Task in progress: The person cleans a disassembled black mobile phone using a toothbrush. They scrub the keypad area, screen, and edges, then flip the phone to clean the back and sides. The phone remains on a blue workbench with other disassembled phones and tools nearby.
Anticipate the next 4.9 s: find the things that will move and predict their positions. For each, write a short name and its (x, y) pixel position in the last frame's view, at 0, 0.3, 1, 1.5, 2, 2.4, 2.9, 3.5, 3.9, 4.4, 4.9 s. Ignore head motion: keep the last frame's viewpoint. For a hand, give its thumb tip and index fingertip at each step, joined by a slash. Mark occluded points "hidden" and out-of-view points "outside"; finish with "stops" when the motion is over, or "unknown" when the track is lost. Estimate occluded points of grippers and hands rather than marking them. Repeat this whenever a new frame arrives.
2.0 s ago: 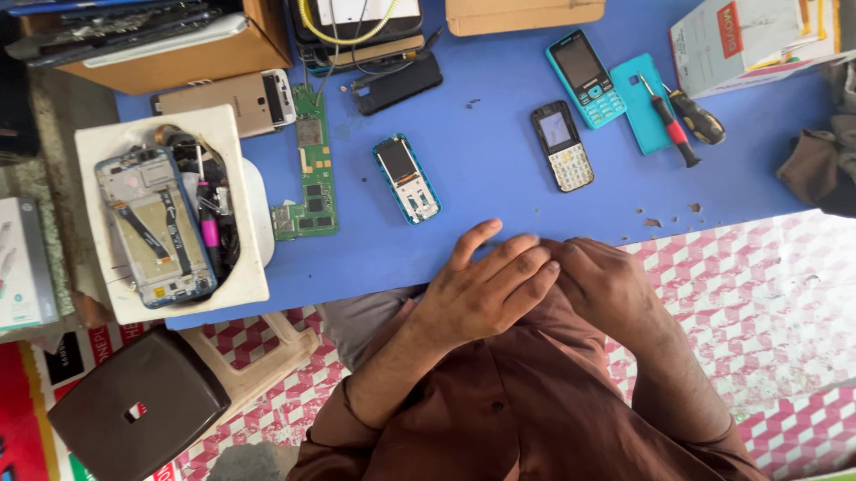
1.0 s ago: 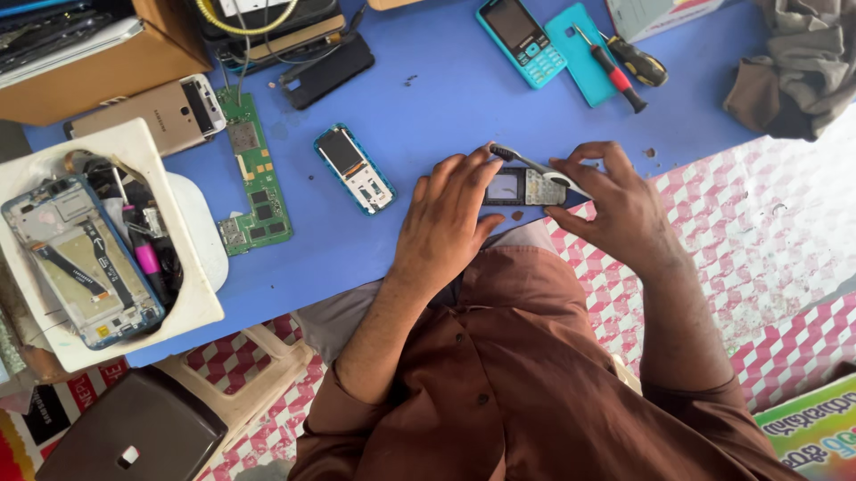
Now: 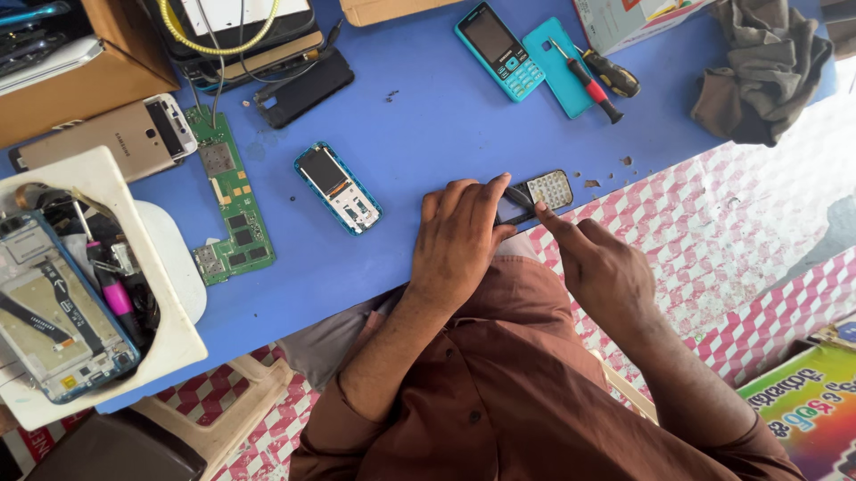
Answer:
gray toothbrush: (546, 215) (540, 222) (542, 216) (531, 229) (542, 234) (567, 215) (572, 220) (567, 223) (567, 229) (577, 230) (608, 209)
left hand: (514, 232)/(505, 176) (512, 233)/(501, 174) (521, 234)/(500, 167) (516, 232)/(502, 168) (518, 232)/(504, 170) (519, 232)/(500, 173) (521, 232)/(504, 181) (520, 232)/(503, 179) (518, 231)/(518, 189) (504, 220)/(524, 197) (496, 226)/(527, 203)
right hand: (555, 243)/(538, 212) (557, 245)/(536, 211) (556, 244)/(541, 206) (549, 247)/(533, 219) (559, 252)/(537, 220) (579, 246)/(564, 214) (581, 254)/(567, 226) (574, 250)/(563, 226) (581, 243)/(567, 227) (584, 246)/(575, 232) (612, 230)/(605, 211)

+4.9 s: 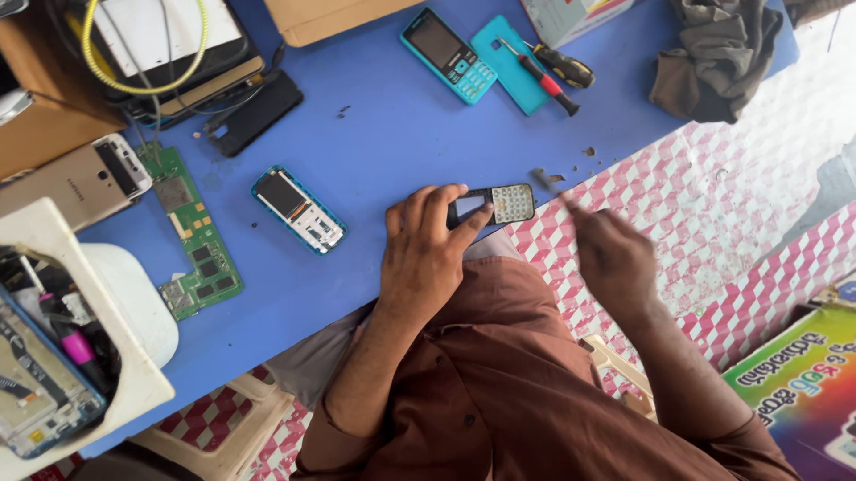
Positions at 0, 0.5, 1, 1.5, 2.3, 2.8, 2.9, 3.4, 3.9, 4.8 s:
gray toothbrush: (568, 202) (538, 213) (544, 214) (517, 208) (588, 192) (562, 219) (564, 226) (579, 228) (564, 212) (569, 231)
left hand: (457, 232)/(484, 206) (469, 224)/(487, 207) (457, 234)/(484, 216) (459, 233)/(488, 215) (474, 220)/(499, 204) (475, 221)/(499, 205) (474, 220)/(497, 205) (471, 221)/(496, 205) (472, 226)/(499, 207) (476, 229)/(501, 213)
right hand: (576, 222)/(566, 204) (550, 236)/(535, 209) (554, 245)/(538, 211) (543, 233)/(527, 202) (602, 212)/(586, 197) (585, 232)/(576, 223) (579, 249)/(567, 232) (595, 249)/(576, 232) (596, 230)/(583, 211) (588, 236)/(585, 234)

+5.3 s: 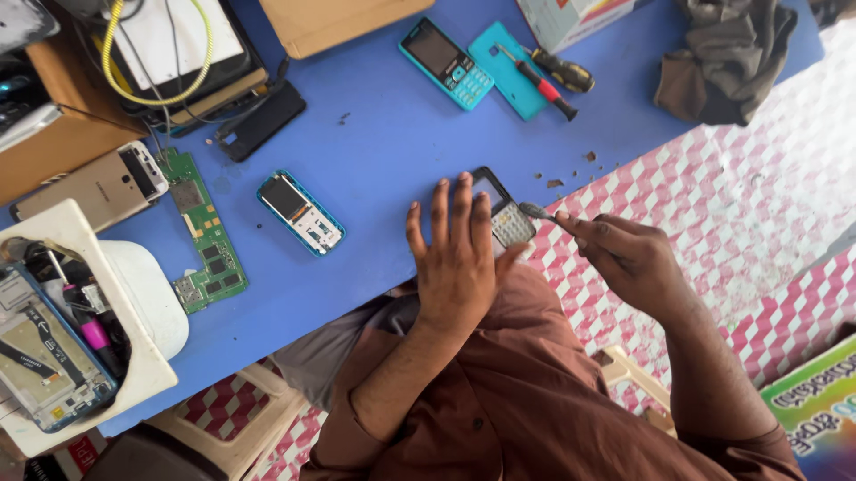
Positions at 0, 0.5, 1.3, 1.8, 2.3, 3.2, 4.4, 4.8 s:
black phone front housing with keypad: (499, 211) (484, 204) (492, 196) stops
gray toothbrush: (564, 222) (521, 218) (516, 209) (515, 207) (551, 179) (533, 203) (538, 212) (557, 193)
left hand: (521, 242)/(480, 194) (515, 241)/(465, 191) (476, 238)/(470, 205) (475, 238)/(470, 206) (474, 234)/(471, 203) stops
right hand: (583, 242)/(566, 216) (542, 235)/(517, 217) (538, 215)/(518, 202) (542, 207)/(529, 195) (555, 200)/(537, 180) (552, 209)/(540, 194) (557, 228)/(534, 206) (567, 213)/(549, 205)

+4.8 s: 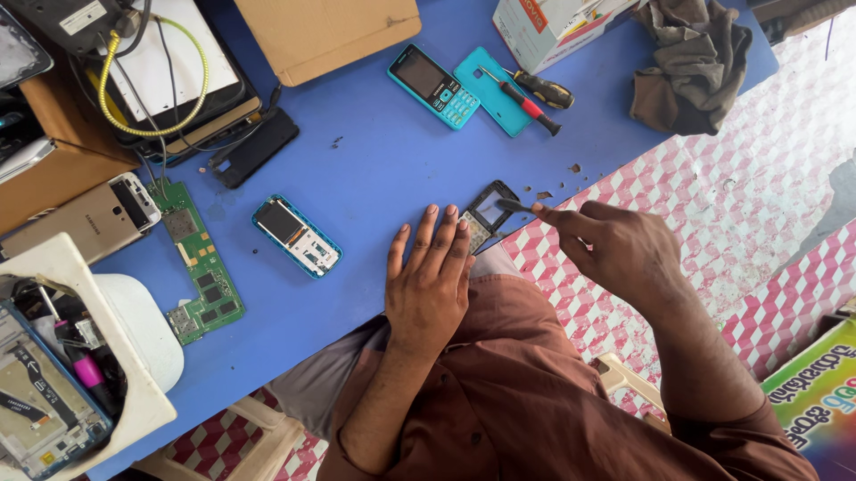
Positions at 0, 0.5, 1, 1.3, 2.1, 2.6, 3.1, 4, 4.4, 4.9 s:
gray toothbrush: (544, 214) (558, 194) (549, 213) (544, 205) (551, 196) (541, 206) (532, 206) (509, 223) (529, 227) (513, 227)
right hand: (555, 232)/(538, 226) (568, 211)/(558, 206) (563, 227)/(544, 215) (561, 223)/(539, 207) (559, 203)/(546, 195) (553, 220)/(534, 206) (551, 225)/(530, 207) (523, 240)/(501, 221) (544, 250)/(521, 229) (530, 242)/(506, 223)

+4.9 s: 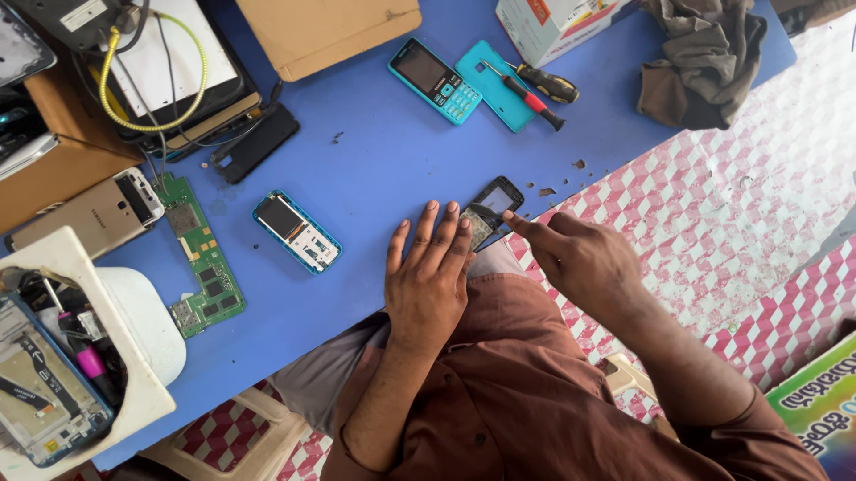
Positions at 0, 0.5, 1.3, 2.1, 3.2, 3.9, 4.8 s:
gray toothbrush: (518, 223) (537, 226) (529, 232) (542, 192) (544, 200) (524, 232) (538, 248)
right hand: (534, 239)/(510, 218) (558, 243)/(533, 220) (549, 254)/(522, 230) (545, 207)/(533, 194) (551, 219)/(542, 200) (536, 243)/(526, 229) (541, 265)/(525, 243)

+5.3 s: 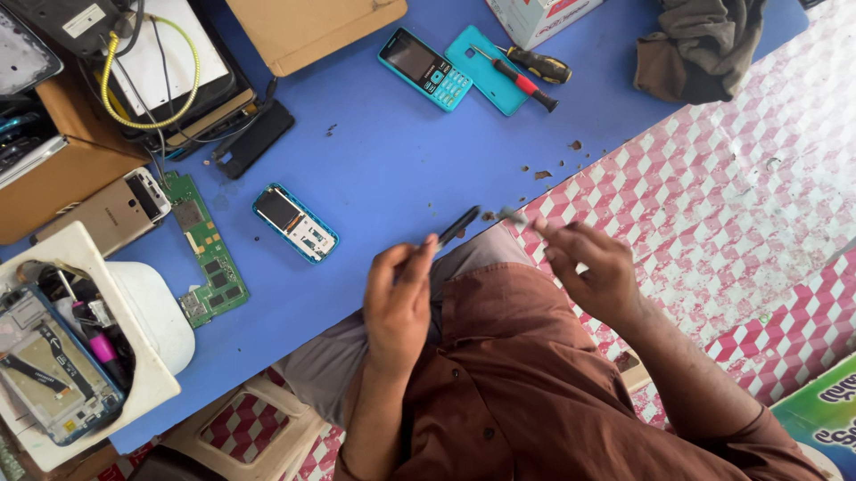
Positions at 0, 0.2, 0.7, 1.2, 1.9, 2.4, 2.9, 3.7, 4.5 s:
black phone front housing with keypad: (445, 237) (395, 252) (360, 259) (372, 222) (355, 213) (351, 212) (337, 212) (365, 215) (400, 225)
gray toothbrush: (542, 230) (527, 200) (567, 177) (557, 244) (438, 258) (466, 285) (429, 285) (568, 231) (586, 213)
left hand: (427, 264)/(434, 240) (388, 272)/(375, 254) (358, 273)/(343, 267) (369, 235)/(369, 216) (357, 231)/(354, 215) (355, 234)/(350, 214) (342, 235)/(337, 211) (364, 236)/(359, 210) (393, 243)/(379, 216)
right hand: (548, 244)/(535, 223) (547, 220)/(537, 189) (575, 205)/(563, 180) (549, 265)/(543, 242) (466, 294)/(447, 265) (509, 314)/(496, 299) (470, 308)/(453, 284) (591, 229)/(590, 197) (593, 214)/(576, 229)

